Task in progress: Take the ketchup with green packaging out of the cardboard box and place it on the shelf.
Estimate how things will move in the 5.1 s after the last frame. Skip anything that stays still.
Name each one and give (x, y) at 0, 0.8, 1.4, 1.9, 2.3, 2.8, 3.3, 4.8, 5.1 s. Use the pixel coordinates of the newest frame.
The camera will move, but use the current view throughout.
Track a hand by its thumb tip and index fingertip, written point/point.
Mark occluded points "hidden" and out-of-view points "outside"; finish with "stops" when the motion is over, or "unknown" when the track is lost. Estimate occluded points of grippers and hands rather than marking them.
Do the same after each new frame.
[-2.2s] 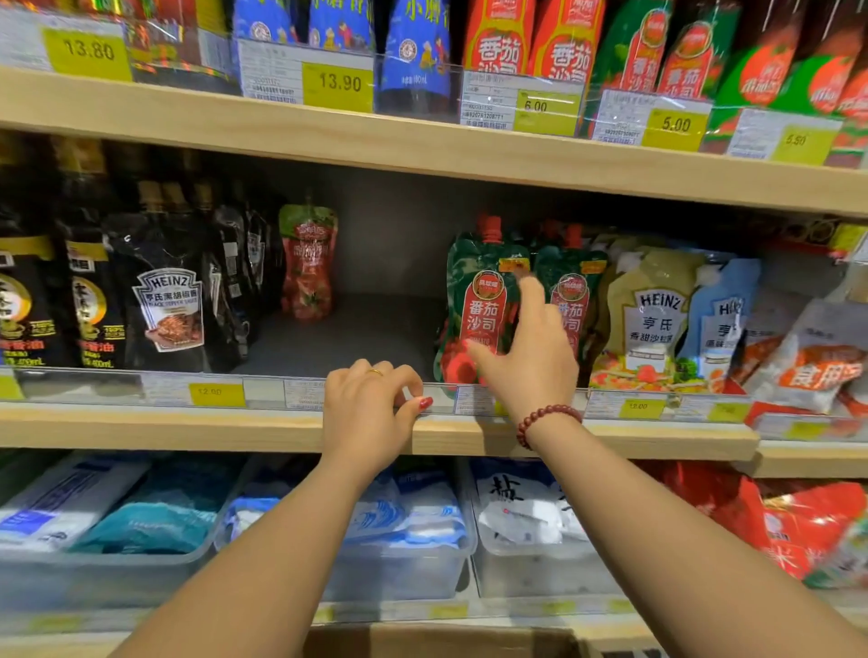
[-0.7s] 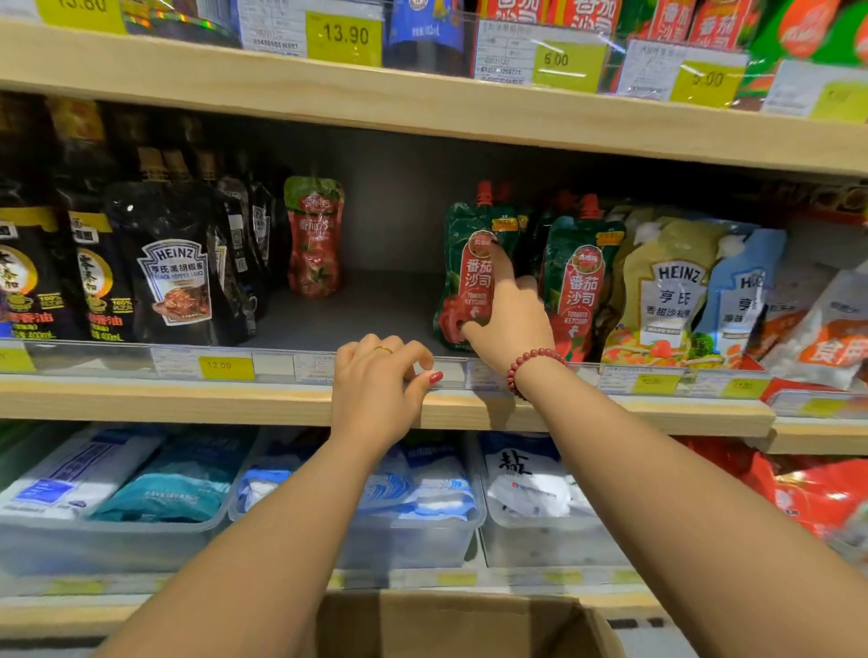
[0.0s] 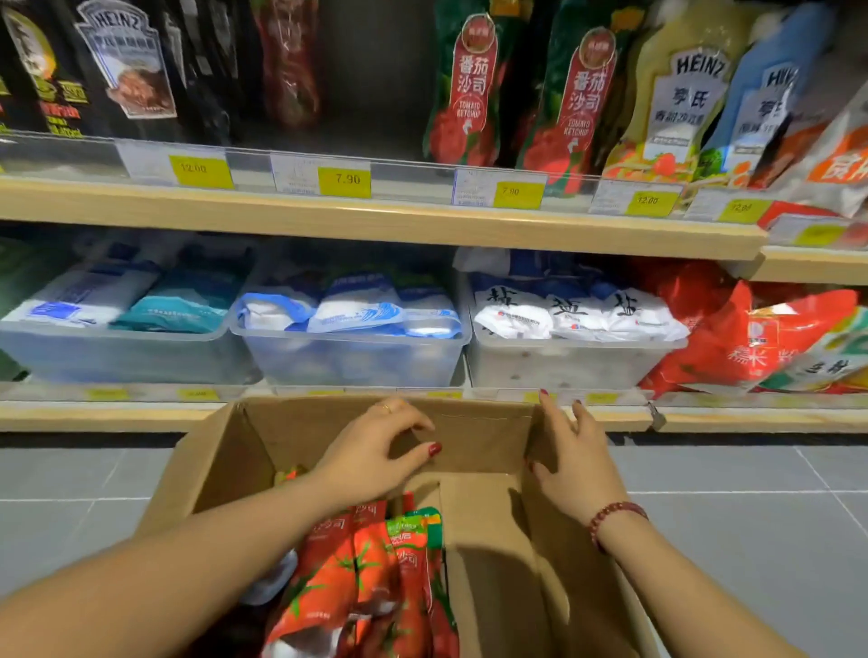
green ketchup pouch: (434, 577) (441, 588) (458, 593) (484, 508) (484, 389) (507, 244) (489, 73) (477, 84) (480, 90)
left hand: (431, 448)/(432, 432) (445, 567)/(438, 500) (471, 555)/(476, 517) (476, 479)/(478, 467) (503, 326)/(505, 318) (468, 164)/(465, 109) (483, 213)/(452, 43) (412, 173)/(393, 183) (411, 173)/(391, 185)
right hand: (530, 459)/(546, 386) (554, 482)/(551, 407) (558, 490)/(554, 406) (528, 473)/(532, 423) (469, 417)/(484, 367) (499, 264)/(502, 233) (472, 91)/outside (458, 157)/(491, 10) (475, 158)/(482, 36)

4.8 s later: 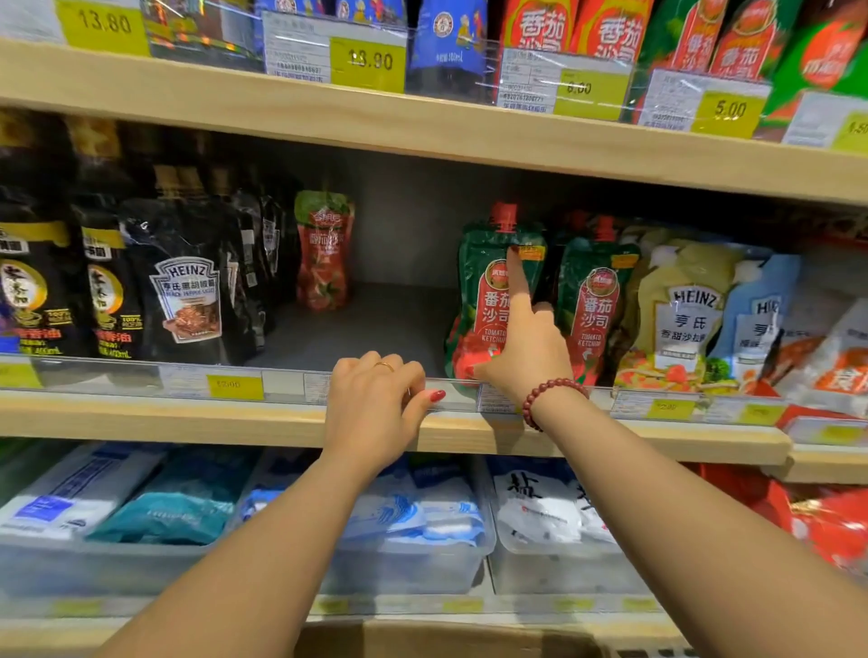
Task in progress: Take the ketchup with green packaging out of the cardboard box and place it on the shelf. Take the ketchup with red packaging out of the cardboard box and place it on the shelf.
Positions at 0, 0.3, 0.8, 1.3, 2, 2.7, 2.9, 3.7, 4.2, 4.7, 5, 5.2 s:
red ketchup pouch: outside outside outside outside outside outside outside (308, 349) (353, 268) (365, 295) (369, 286) (371, 277)
left hand: (438, 386)/(419, 395) (437, 385)/(417, 395) (439, 386)/(421, 393) (359, 467)/(365, 449) outside/(243, 645) outside/(243, 646) outside/(262, 597) (334, 423)/(321, 284) (368, 323)/(355, 204) (371, 359)/(357, 239) (370, 345)/(363, 227) (368, 333)/(364, 224)
right hand: (480, 364)/(509, 259) (495, 362)/(499, 270) (506, 357)/(519, 254) (426, 465)/(431, 394) outside outside outside/(343, 621) (408, 307)/(406, 280) (408, 379)/(404, 394) (407, 376)/(403, 392) (408, 373)/(403, 386) (410, 373)/(404, 384)

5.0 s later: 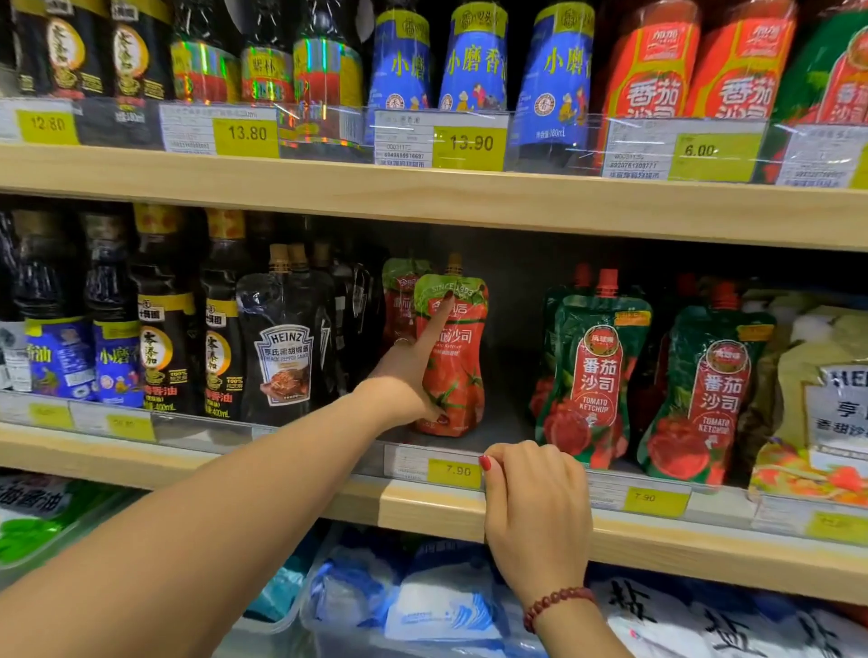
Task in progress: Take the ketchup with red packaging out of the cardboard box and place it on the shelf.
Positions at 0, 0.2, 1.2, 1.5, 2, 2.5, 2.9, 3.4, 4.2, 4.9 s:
red ketchup pouch: (452, 353) (452, 343) (456, 333) (459, 333) (459, 333) (459, 333) (459, 333) (459, 333) (459, 333) hidden
red ketchup pouch: outside outside outside outside outside outside outside outside (402, 362) (441, 353)
left hand: (449, 414)/(449, 295) (447, 400)/(449, 291) (449, 373)/(452, 287) (409, 374)/(406, 357) outside outside outside outside (411, 432)/(396, 299) (442, 403)/(444, 315)
right hand: (494, 453)/(488, 467) (496, 454)/(488, 464) (492, 458)/(485, 465) (488, 461)/(487, 472) outside/(399, 639) outside outside outside (496, 414)/(489, 379) (491, 462)/(508, 487)

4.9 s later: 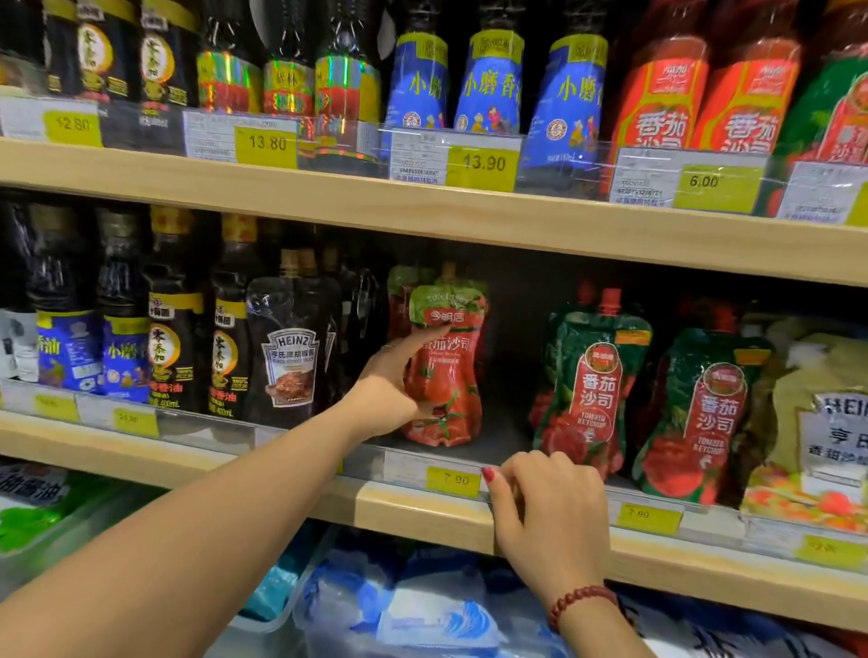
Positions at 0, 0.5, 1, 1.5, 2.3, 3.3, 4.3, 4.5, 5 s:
red ketchup pouch: (445, 362) (450, 360) (456, 350) (463, 347) (466, 347) stops
red ketchup pouch: hidden hidden hidden hidden hidden outside outside outside (379, 631)
left hand: (444, 411)/(449, 324) (443, 408)/(454, 307) (447, 396)/(455, 301) (453, 394)/(459, 301) (453, 391)/(466, 310) outside outside outside outside/(400, 478)
right hand: (489, 471)/(505, 497) (493, 467)/(502, 493) (491, 466)/(500, 491) (495, 466)/(499, 490) (493, 468)/(502, 493) outside outside outside (390, 597)/(433, 444)

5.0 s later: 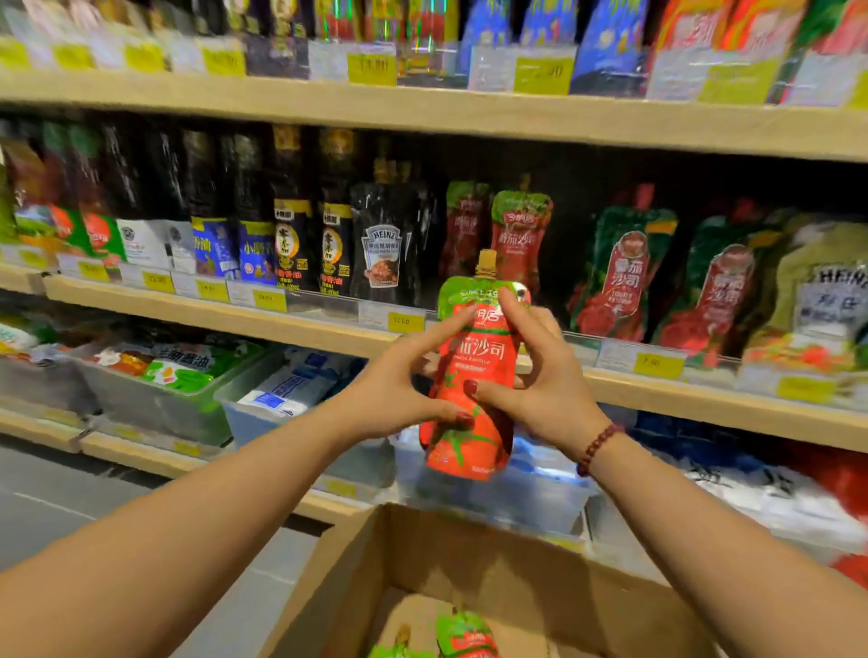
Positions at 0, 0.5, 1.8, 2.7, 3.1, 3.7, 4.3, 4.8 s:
red ketchup pouch: (475, 377) (477, 275) (471, 263) (456, 248) (457, 248) (453, 261) stops
red ketchup pouch: (468, 636) (468, 636) (468, 636) (468, 636) (468, 636) (468, 636) outside outside
left hand: (470, 415)/(480, 306) (476, 301)/(479, 204) (458, 300)/(467, 243) (436, 278)/(461, 214) (454, 286)/(462, 213) (437, 432)/(441, 397) (369, 564)/(389, 526) (372, 562)/(390, 533)
right hand: (473, 383)/(501, 289) (549, 312)/(541, 314) (552, 340)/(554, 349) (554, 335)/(553, 346) (552, 335)/(551, 347) (481, 444)/(478, 431) outside/(461, 635) outside/(468, 626)

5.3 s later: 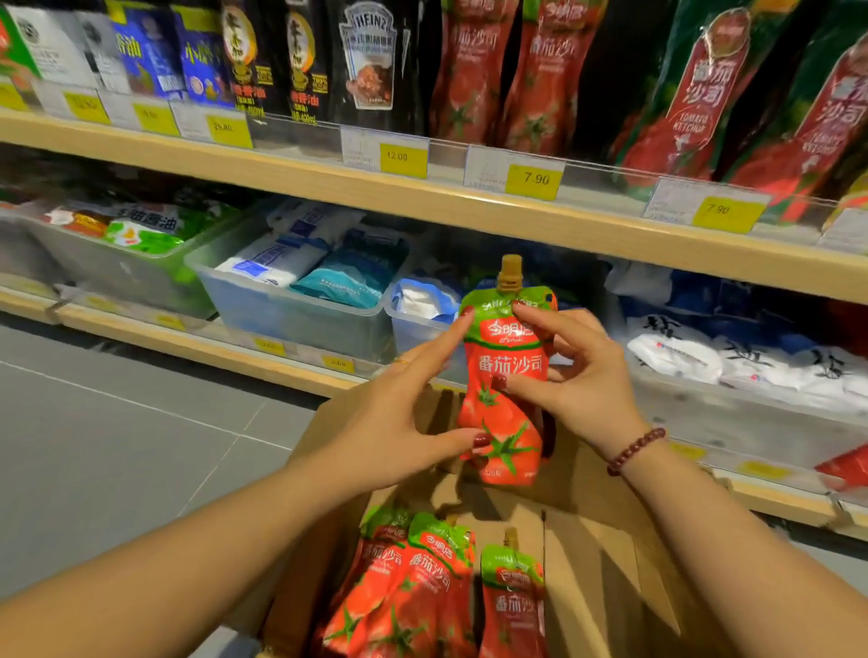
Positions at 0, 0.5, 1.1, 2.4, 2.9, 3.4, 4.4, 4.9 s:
red ketchup pouch: (506, 384) (513, 178) (509, 34) (462, 95) (467, 96) stops
left hand: (490, 428)/(470, 314) (516, 265)/(520, 103) (504, 97)/outside (451, 133)/(454, 11) (447, 126)/(474, 2) (444, 128)/(471, 19) (423, 169)/(425, 151) (369, 414)/(380, 377)
right hand: (499, 378)/(513, 309) (507, 164)/(531, 52) (581, 178)/(590, 185) (584, 188)/(590, 192) (583, 190)/(591, 190) (582, 193)/(590, 191) (546, 207)/(551, 185) (433, 501)/(429, 468)

